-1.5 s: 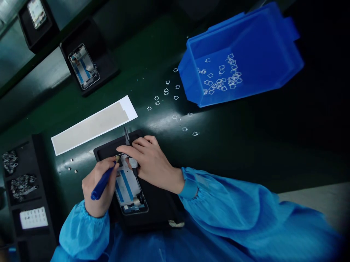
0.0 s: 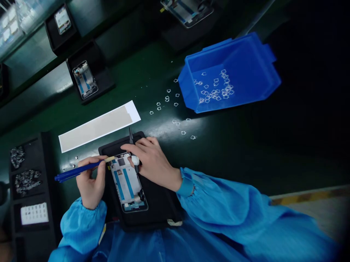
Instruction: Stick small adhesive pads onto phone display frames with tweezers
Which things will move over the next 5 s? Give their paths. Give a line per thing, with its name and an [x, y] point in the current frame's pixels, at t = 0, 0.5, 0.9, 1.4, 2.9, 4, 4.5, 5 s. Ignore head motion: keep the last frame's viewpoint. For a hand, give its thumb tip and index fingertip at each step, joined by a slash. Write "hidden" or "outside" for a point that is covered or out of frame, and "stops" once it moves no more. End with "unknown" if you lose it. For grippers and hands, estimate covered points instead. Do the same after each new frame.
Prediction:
blue pen-shaped tool with yellow tip: [83, 170] [78, 189] [118, 181] [121, 180] [122, 176] [96, 180] [89, 192] [80, 210]
black tweezers with white wrap: [133, 148] [147, 152] [142, 153] [141, 154] [145, 161] [133, 143] [126, 147] [125, 148]
phone display frame with blue strips: [129, 183] [129, 183] [129, 183] [129, 183] [129, 183] [126, 191] [120, 216] [123, 213]
left hand: [103, 161]/[98, 162] [93, 174]/[92, 175] [109, 174]/[115, 170] [111, 174]/[116, 170] [110, 170]/[115, 160] [99, 178]/[101, 167] unknown
right hand: [131, 156]/[121, 147] [130, 153]/[127, 149] [127, 155]/[131, 157] [127, 155]/[131, 158] [129, 159]/[131, 159] [117, 158]/[116, 141] [110, 164]/[112, 147] [110, 164]/[109, 147]

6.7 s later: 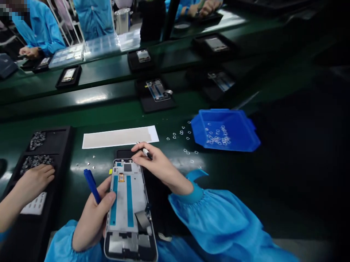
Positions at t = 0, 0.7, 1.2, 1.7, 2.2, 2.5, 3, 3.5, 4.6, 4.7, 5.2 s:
blue pen-shaped tool with yellow tip: [93, 187] [93, 187] [112, 192] [69, 136] [123, 100] [128, 95] [120, 225] [67, 174] [108, 189] [110, 190] [116, 163]
black tweezers with white wrap: [146, 152] [146, 152] [168, 159] [190, 164] [175, 157] [195, 161] [175, 164] [166, 163] [163, 175] [164, 175] [242, 146]
phone display frame with blue strips: [129, 209] [130, 210] [139, 186] [105, 136] [95, 102] stops
black foam tray: [139, 193] [139, 193] [141, 191] [102, 138] [93, 102] stops
phone display frame with blue strips: [158, 90] [158, 90] [158, 90] [158, 90] [158, 90] [154, 85] [154, 182] [158, 181] stops
black foam tray: [155, 94] [155, 94] [155, 94] [155, 94] [155, 94] [152, 92] [154, 197] [151, 191] stops
left hand: [118, 187]/[116, 174] [119, 188]/[114, 174] [119, 189]/[112, 172] [86, 138]/[83, 133] [123, 104]/[118, 105] [134, 104]/[130, 105] [118, 214]/[117, 199] [84, 169]/[82, 166] [133, 177]/[129, 176] [135, 176]/[130, 177] [135, 164]/[126, 164]
right hand: [133, 158]/[133, 152] [135, 158]/[134, 153] [156, 160]/[156, 150] [185, 159]/[175, 149] [167, 151]/[158, 153] [188, 146]/[177, 141] [167, 158]/[165, 148] [156, 162]/[154, 151] [147, 177]/[148, 166] [150, 176]/[150, 166] [216, 143]/[221, 137]

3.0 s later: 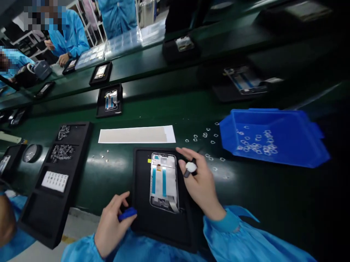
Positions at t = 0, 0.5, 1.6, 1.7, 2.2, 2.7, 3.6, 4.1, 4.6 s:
blue pen-shaped tool with yellow tip: [127, 215] [85, 162] [117, 179] [119, 181] [127, 157] [132, 159] [140, 166] [148, 173] [126, 151]
black tweezers with white wrap: [191, 167] [181, 165] [173, 176] [175, 176] [291, 156] [182, 159] [172, 164] stops
left hand: [126, 205]/[126, 191] [99, 160]/[97, 157] [142, 173]/[137, 171] [144, 173]/[139, 172] [146, 161]/[137, 160] [152, 161]/[146, 158] [157, 166]/[158, 163] [160, 167]/[161, 164] [144, 155]/[144, 154]
right hand: [182, 160]/[181, 149] [170, 163]/[168, 151] [156, 175]/[158, 165] [159, 174]/[161, 164] [251, 149]/[258, 142] [178, 157]/[168, 152] [173, 164]/[162, 155] stops

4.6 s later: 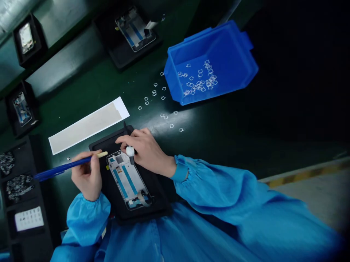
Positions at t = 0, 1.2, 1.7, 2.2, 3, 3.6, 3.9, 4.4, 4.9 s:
blue pen-shaped tool with yellow tip: [70, 166] [128, 172] [128, 173] [129, 175] [128, 131] [128, 131] [104, 130] [116, 145] [117, 144]
black tweezers with white wrap: [129, 147] [131, 149] [130, 149] [153, 122] [130, 99] [130, 98] [162, 122] [140, 147] [141, 147]
left hand: [97, 155]/[95, 155] [112, 164]/[119, 154] [111, 164]/[118, 154] [111, 165]/[117, 155] [121, 131]/[121, 120] [121, 131]/[121, 121] [105, 134]/[110, 130] [115, 150]/[116, 154] [116, 152]/[117, 153]
right hand: [131, 147]/[116, 144] [129, 147]/[116, 144] [128, 148]/[116, 145] [140, 118]/[132, 112] [117, 104]/[126, 104] [118, 98]/[126, 100] [134, 121]/[146, 126] [125, 148]/[132, 152] [125, 148]/[131, 153]

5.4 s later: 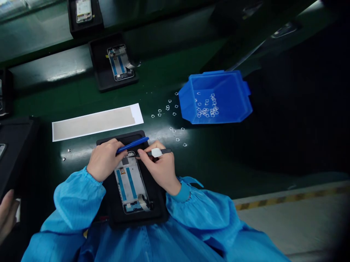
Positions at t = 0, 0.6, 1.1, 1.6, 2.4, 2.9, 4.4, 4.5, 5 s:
blue pen-shaped tool with yellow tip: [132, 146] [128, 146] [88, 194] outside [100, 188] [15, 186] [68, 203] [65, 203] [81, 202]
black tweezers with white wrap: [156, 153] [155, 153] [178, 152] [163, 153] [184, 148] [153, 144] [131, 168] [127, 167] [134, 168]
phone display frame with blue strips: [131, 182] [131, 182] [124, 187] [40, 81] [14, 90] stops
black foam tray: [132, 181] [132, 181] [124, 189] [37, 87] [16, 92] stops
phone display frame with blue strips: hidden outside outside [52, 165] [146, 156] [138, 175] stops
black foam tray: [14, 156] [14, 156] [14, 156] [56, 164] [139, 177] [133, 183] stops
left hand: [124, 150]/[122, 152] [120, 151]/[120, 149] [91, 197]/[86, 172] [25, 75]/[20, 75] [101, 191]/[103, 178] [27, 180]/[50, 172] [96, 185]/[89, 186] [97, 186]/[90, 187] [101, 185]/[98, 186]
right hand: [139, 149]/[144, 157] [139, 150]/[145, 155] [168, 145]/[165, 146] [152, 146]/[145, 146] [175, 137]/[177, 123] [144, 144]/[145, 129] [111, 178]/[111, 164] [111, 179]/[111, 164] [111, 174]/[116, 159]

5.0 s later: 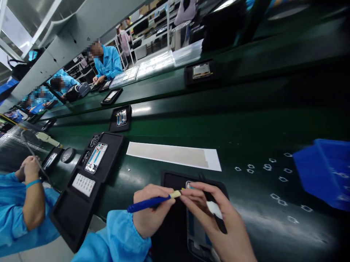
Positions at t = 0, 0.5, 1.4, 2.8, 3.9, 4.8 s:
blue pen-shaped tool with yellow tip: [154, 202] [157, 196] [160, 173] [185, 189] [186, 189] [212, 222]
black tweezers with white wrap: [213, 206] [217, 210] [261, 206] [225, 202] [223, 204] [268, 207]
left hand: [174, 199]/[170, 198] [176, 197]/[168, 194] [180, 181]/[172, 176] [203, 197]/[204, 193] [203, 196]/[202, 193] [190, 203]/[201, 200]
right hand: [184, 196]/[190, 188] [189, 196]/[197, 187] [262, 195]/[243, 186] [222, 200]/[208, 185] [220, 199]/[208, 187] [248, 192]/[232, 177]

